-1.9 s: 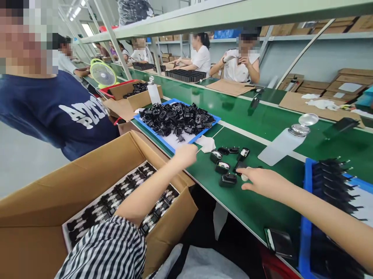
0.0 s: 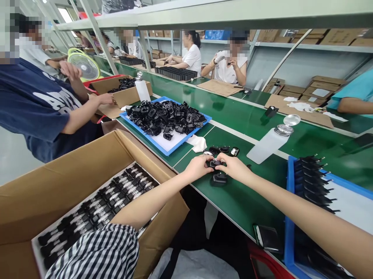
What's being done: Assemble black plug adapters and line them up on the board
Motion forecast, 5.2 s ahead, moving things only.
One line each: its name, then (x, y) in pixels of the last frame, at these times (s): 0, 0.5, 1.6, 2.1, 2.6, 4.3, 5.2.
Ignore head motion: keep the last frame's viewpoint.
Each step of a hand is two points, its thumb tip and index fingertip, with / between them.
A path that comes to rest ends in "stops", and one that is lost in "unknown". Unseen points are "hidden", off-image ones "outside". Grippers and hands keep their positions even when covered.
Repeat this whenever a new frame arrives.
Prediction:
black plug cap: (216, 163) (214, 160) (217, 160) (216, 160) (219, 159) (271, 173) (355, 177)
black adapter housing: (215, 167) (214, 165) (216, 165) (215, 166) (218, 165) (258, 172) (347, 181)
black plug adapter: (219, 179) (219, 179) (219, 179) (219, 179) (219, 179) (250, 178) (338, 185)
left hand: (213, 170)/(214, 160) (212, 168)/(214, 162) (213, 167)/(213, 163) (213, 167)/(212, 161) (212, 169)/(210, 161) (253, 191)/(245, 158) (262, 240)/(260, 214)
right hand: (217, 165)/(218, 163) (218, 162)/(220, 161) (217, 168)/(216, 163) (217, 169)/(215, 163) (217, 169)/(216, 163) (249, 193)/(244, 154) (331, 186)/(330, 172)

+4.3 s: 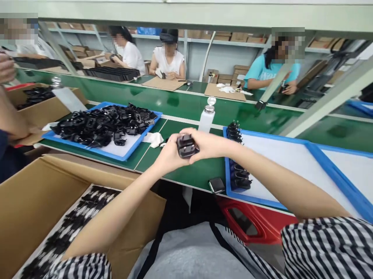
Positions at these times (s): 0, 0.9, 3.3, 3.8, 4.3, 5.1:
black plug cap: (185, 139) (248, 128) hidden hidden (246, 128) hidden
black adapter housing: (185, 143) (247, 131) hidden hidden (245, 132) hidden
black plug adapter: (188, 150) (246, 136) hidden hidden (244, 136) hidden
blue-edged white board: (277, 170) (277, 170) (277, 170) (277, 170) (277, 170) (303, 178)
left hand: (194, 159)/(185, 138) (212, 190)/(209, 174) unknown
right hand: (190, 161)/(180, 134) (245, 138)/(244, 130) unknown

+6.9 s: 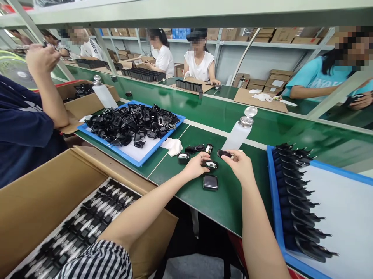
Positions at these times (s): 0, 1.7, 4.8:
black two-pin plug cap: (225, 154) (213, 163) hidden
left hand: (210, 171)/(209, 158) (208, 170)/(206, 162) (183, 183)/(183, 183)
right hand: (222, 155)/(223, 152) (211, 164)/(209, 165) unknown

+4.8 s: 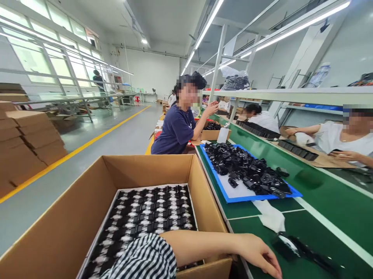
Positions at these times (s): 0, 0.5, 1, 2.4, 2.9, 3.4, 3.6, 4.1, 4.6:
translucent dispenser bottle: outside outside outside hidden hidden (336, 217) stops
black adapter housing: hidden (304, 181) (304, 181) hidden hidden (338, 257) (297, 253) (300, 261) outside

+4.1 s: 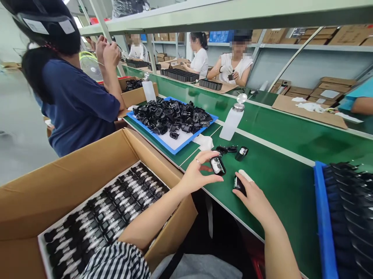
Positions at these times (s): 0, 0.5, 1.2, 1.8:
black adapter housing: (217, 165) (222, 173) (225, 177) (224, 178)
black plug cap: (174, 135) (174, 135) (175, 136) (189, 135)
left hand: (222, 178)/(219, 154) (218, 177)/(224, 169) (178, 136)/(179, 134) (184, 133)/(189, 131)
right hand: (234, 186)/(235, 172) (223, 181)/(221, 164) (226, 182)/(216, 174) (232, 178)/(235, 167)

